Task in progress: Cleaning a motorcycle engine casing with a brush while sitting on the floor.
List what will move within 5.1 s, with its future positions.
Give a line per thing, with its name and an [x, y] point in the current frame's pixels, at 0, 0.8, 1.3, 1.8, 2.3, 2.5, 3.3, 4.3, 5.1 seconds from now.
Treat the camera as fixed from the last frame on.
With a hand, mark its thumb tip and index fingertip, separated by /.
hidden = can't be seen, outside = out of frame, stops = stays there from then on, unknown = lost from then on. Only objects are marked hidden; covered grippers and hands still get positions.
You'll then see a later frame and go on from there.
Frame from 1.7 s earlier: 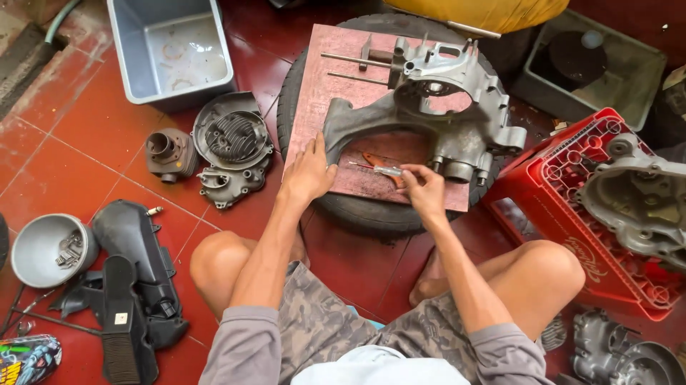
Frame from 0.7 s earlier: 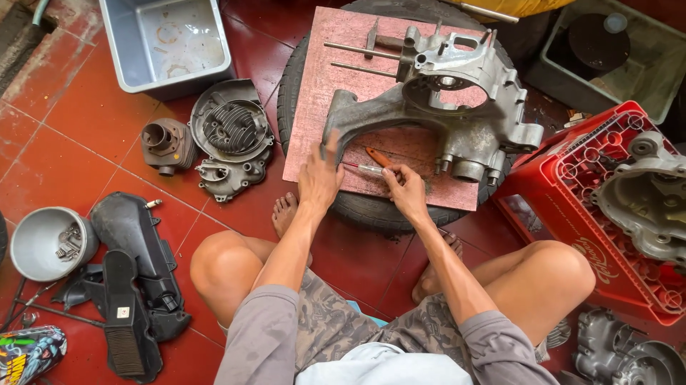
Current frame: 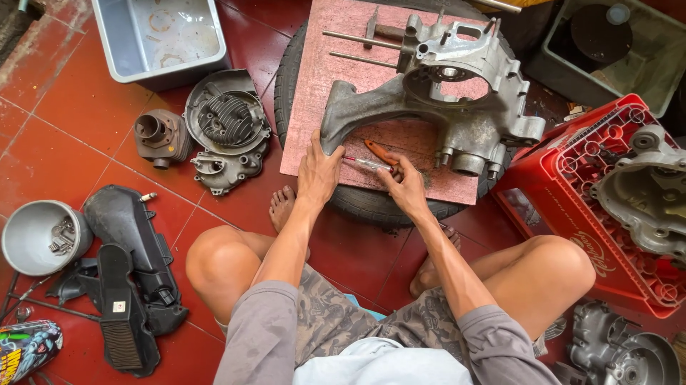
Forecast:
right hand: [382, 171]/[386, 158] [385, 166]/[382, 170] [383, 167]/[380, 167] [380, 170]/[383, 160] [378, 177]/[386, 159] [383, 169]/[385, 167] [381, 171]/[383, 164] [383, 165]/[380, 177] [382, 168]/[380, 173]

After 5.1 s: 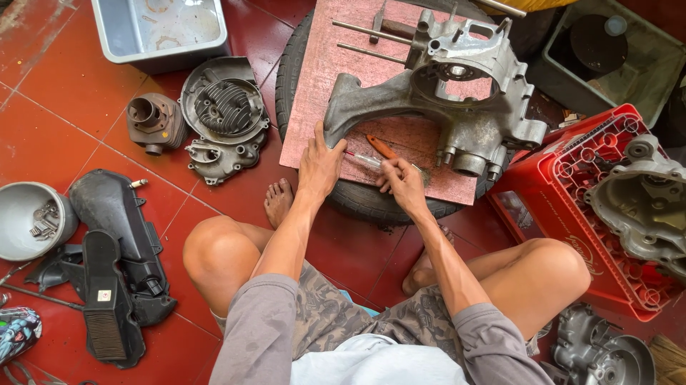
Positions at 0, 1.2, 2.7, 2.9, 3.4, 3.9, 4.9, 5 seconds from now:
right hand: [383, 163]/[381, 168] [387, 157]/[386, 156] [375, 172]/[385, 154] [385, 158]/[381, 171] [386, 159]/[381, 168] [378, 164]/[386, 151] [376, 172]/[385, 154] [380, 167]/[384, 160]

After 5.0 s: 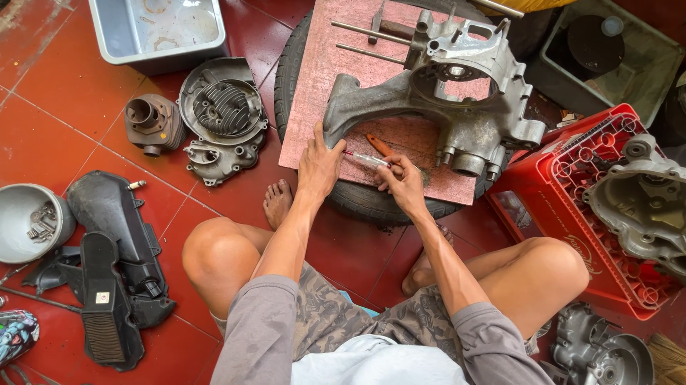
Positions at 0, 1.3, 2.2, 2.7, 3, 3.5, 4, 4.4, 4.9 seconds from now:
clear-handled screwdriver with red shaft: [368, 159] [367, 160] [368, 161] [367, 159] [367, 162] [368, 159] [404, 148] outside [585, 173]
left hand: [343, 153]/[341, 148] [342, 153]/[340, 148] [342, 154]/[340, 149] [342, 154]/[340, 148] [342, 153]/[340, 148] [342, 154]/[340, 148] [340, 150]/[345, 143] [356, 148]/[331, 135] [472, 177]/[477, 162]
right hand: [380, 167]/[383, 161] [376, 168]/[382, 162] [376, 169]/[379, 163] [380, 169]/[384, 158] [379, 164]/[379, 163] [370, 175]/[380, 159] [419, 147]/[420, 152] outside [620, 175]/[632, 175]

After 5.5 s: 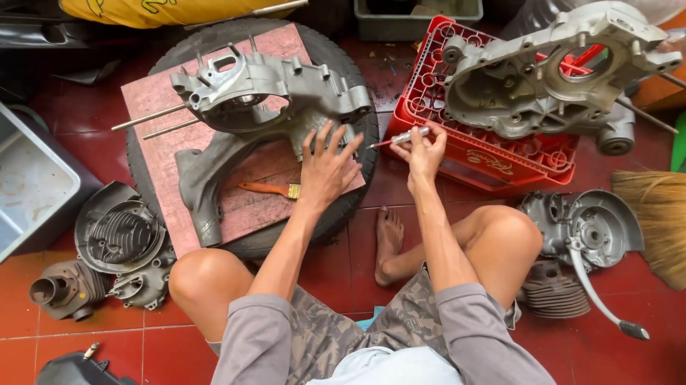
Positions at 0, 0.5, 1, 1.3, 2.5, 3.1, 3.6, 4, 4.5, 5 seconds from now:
clear-handled screwdriver with red shaft: [403, 137] [385, 119] [399, 90] [394, 67] [356, 132] [350, 177] stops
left hand: [358, 165]/[360, 138] [354, 143]/[338, 120] [353, 150]/[352, 105] [346, 145]/[348, 112] [330, 152]/[313, 157] [349, 165]/[353, 173] [347, 171]/[358, 174] [350, 170]/[360, 171] stops
right hand: [417, 128]/[427, 123] [399, 113]/[413, 110] [397, 80]/[412, 68] [414, 52]/[429, 48] [371, 120]/[388, 119] [352, 191]/[350, 176] [347, 197]/[343, 186] [355, 194]/[352, 185] [353, 195]/[348, 185] [356, 195]/[354, 186]

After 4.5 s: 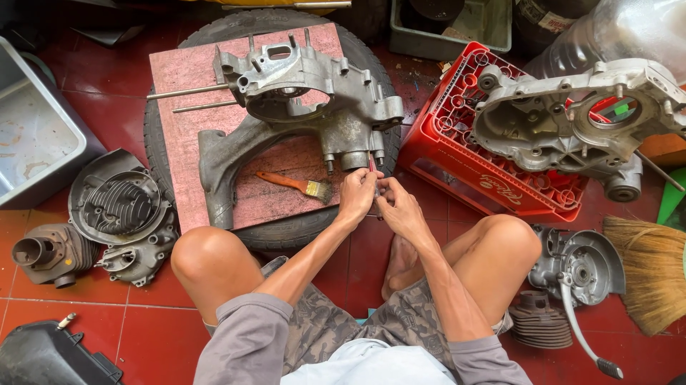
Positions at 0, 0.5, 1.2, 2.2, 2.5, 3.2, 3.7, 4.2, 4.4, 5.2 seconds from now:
left hand: [376, 177]/[387, 178] [378, 178]/[388, 179] [386, 172]/[386, 177] [388, 173]/[382, 177] [386, 175]/[385, 181] [380, 174]/[375, 174] [384, 175]/[377, 179] [382, 175]/[381, 179] [382, 172]/[378, 174] [387, 167]/[390, 173]
right hand: [377, 201]/[372, 190] [379, 201]/[376, 192] [378, 188]/[378, 189] [370, 194]/[373, 191] [375, 185]/[371, 191] [371, 191]/[375, 189] [369, 186]/[364, 192] [375, 183]/[369, 189] [375, 185]/[373, 189] [385, 177]/[385, 179]

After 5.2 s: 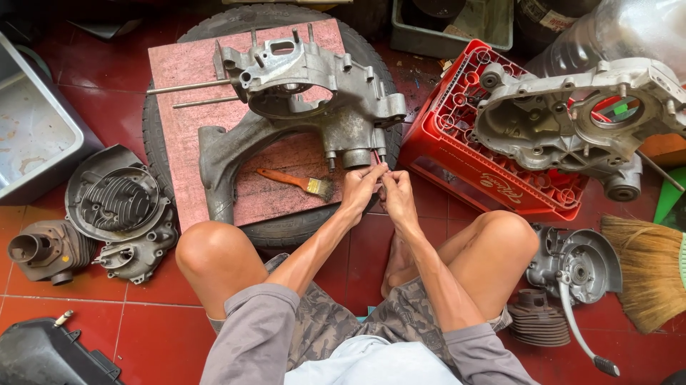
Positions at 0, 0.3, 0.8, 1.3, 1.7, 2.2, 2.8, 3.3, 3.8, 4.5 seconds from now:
left hand: [388, 165]/[391, 171] [387, 170]/[380, 173] [384, 171]/[381, 177] [381, 169]/[379, 173] [386, 181]/[381, 183] [384, 177]/[386, 181] [384, 173]/[377, 175] [389, 174]/[385, 175] [387, 173]/[381, 176] [383, 171]/[386, 174]
right hand: [386, 175]/[386, 177] [386, 176]/[374, 181] [385, 172]/[378, 182] [372, 189]/[378, 189] [377, 189]/[369, 189] [376, 188]/[372, 186] [369, 197]/[375, 190] [373, 192]/[371, 197] [373, 193]/[375, 192] [375, 182]/[370, 205]

